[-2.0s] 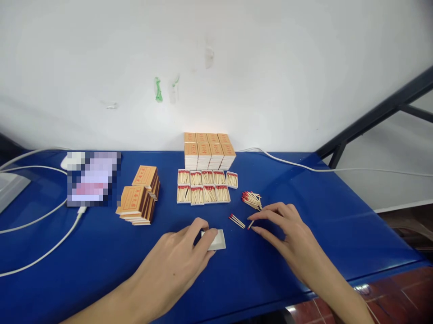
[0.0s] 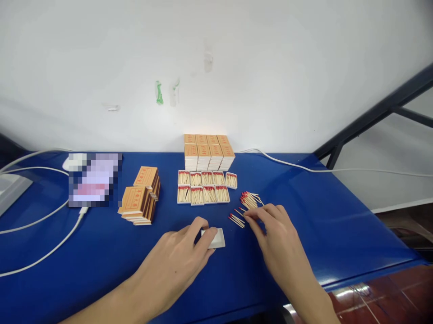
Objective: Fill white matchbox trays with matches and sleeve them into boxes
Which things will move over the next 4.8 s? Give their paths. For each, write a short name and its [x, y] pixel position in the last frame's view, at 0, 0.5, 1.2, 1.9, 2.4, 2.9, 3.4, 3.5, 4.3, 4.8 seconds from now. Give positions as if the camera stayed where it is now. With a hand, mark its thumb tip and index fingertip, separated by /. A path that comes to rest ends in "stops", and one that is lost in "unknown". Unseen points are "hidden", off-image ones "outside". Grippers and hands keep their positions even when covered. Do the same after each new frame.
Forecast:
right hand: [248, 213]/[245, 218] [242, 213]/[241, 220] [249, 213]/[246, 218] [250, 206]/[252, 210] [252, 206]/[254, 213] [244, 210]/[242, 215] [249, 207]/[249, 212] [248, 207]/[248, 215] [246, 206]/[244, 209] [244, 208]/[244, 215]

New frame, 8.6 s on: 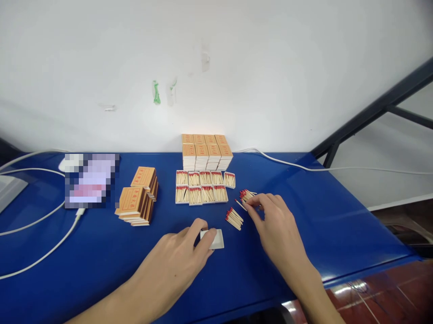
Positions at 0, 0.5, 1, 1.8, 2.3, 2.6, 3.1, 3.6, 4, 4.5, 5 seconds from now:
red-tipped match: hidden hidden hidden hidden [248, 202] [243, 203] [237, 214] hidden hidden hidden hidden
right hand: [247, 203]/[248, 209] [244, 207]/[245, 212] [238, 214]/[241, 221] [244, 211]/[244, 219] [252, 201]/[251, 203] [250, 203]/[250, 209] [243, 216]/[242, 223] [246, 216]/[243, 224] [246, 213]/[244, 221] [241, 214]/[241, 220] [241, 213]/[240, 221]

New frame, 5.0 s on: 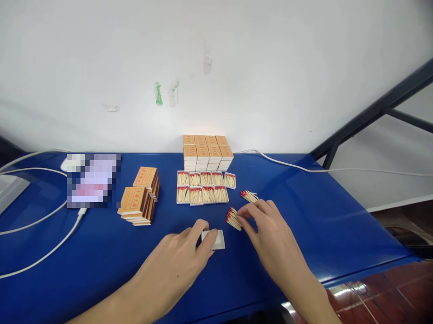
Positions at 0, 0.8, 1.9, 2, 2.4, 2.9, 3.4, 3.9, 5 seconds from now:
red-tipped match: hidden [243, 204] [239, 211] [239, 212] [240, 208] hidden hidden hidden hidden
right hand: [242, 214]/[241, 221] [250, 203]/[250, 209] [245, 212]/[247, 220] [243, 212]/[246, 220] [245, 207]/[245, 213] [251, 203]/[248, 203] [239, 209]/[239, 215] [249, 198]/[249, 202] [242, 216]/[238, 222]

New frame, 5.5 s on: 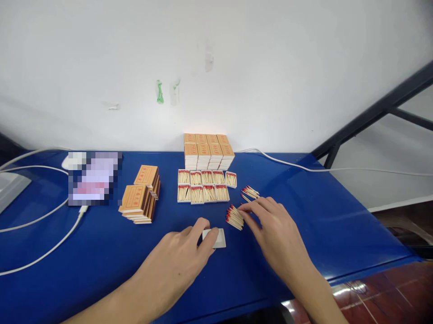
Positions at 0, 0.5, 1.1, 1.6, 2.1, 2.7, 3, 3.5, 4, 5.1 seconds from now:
red-tipped match: hidden hidden hidden [245, 199] [245, 200] [238, 212] hidden hidden hidden hidden
red-tipped match: hidden hidden hidden hidden hidden hidden [261, 200] [243, 200] [241, 213] hidden
right hand: [244, 209]/[242, 213] [241, 211]/[227, 208] [246, 210]/[229, 208] [252, 207]/[252, 210] [250, 199]/[251, 205] [244, 213]/[243, 213] [256, 195]/[254, 193] [251, 201]/[250, 207] [250, 203]/[250, 208] [254, 192]/[253, 193]

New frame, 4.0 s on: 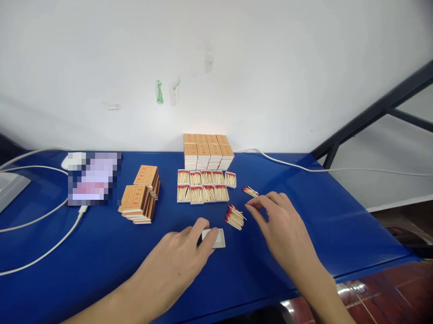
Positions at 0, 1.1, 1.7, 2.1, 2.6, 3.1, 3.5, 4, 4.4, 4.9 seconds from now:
red-tipped match: hidden [251, 194] [247, 198] [244, 206] [235, 214] hidden hidden hidden hidden hidden
red-tipped match: hidden hidden hidden hidden hidden [262, 198] [264, 199] [238, 221] hidden hidden
right hand: [249, 204]/[249, 208] [254, 193]/[253, 193] [251, 197]/[252, 202] [250, 206]/[248, 212] [242, 213]/[236, 220] [266, 196]/[265, 199] [269, 201]/[269, 207] [249, 226]/[243, 233] [244, 220]/[240, 229] [249, 191]/[253, 181]

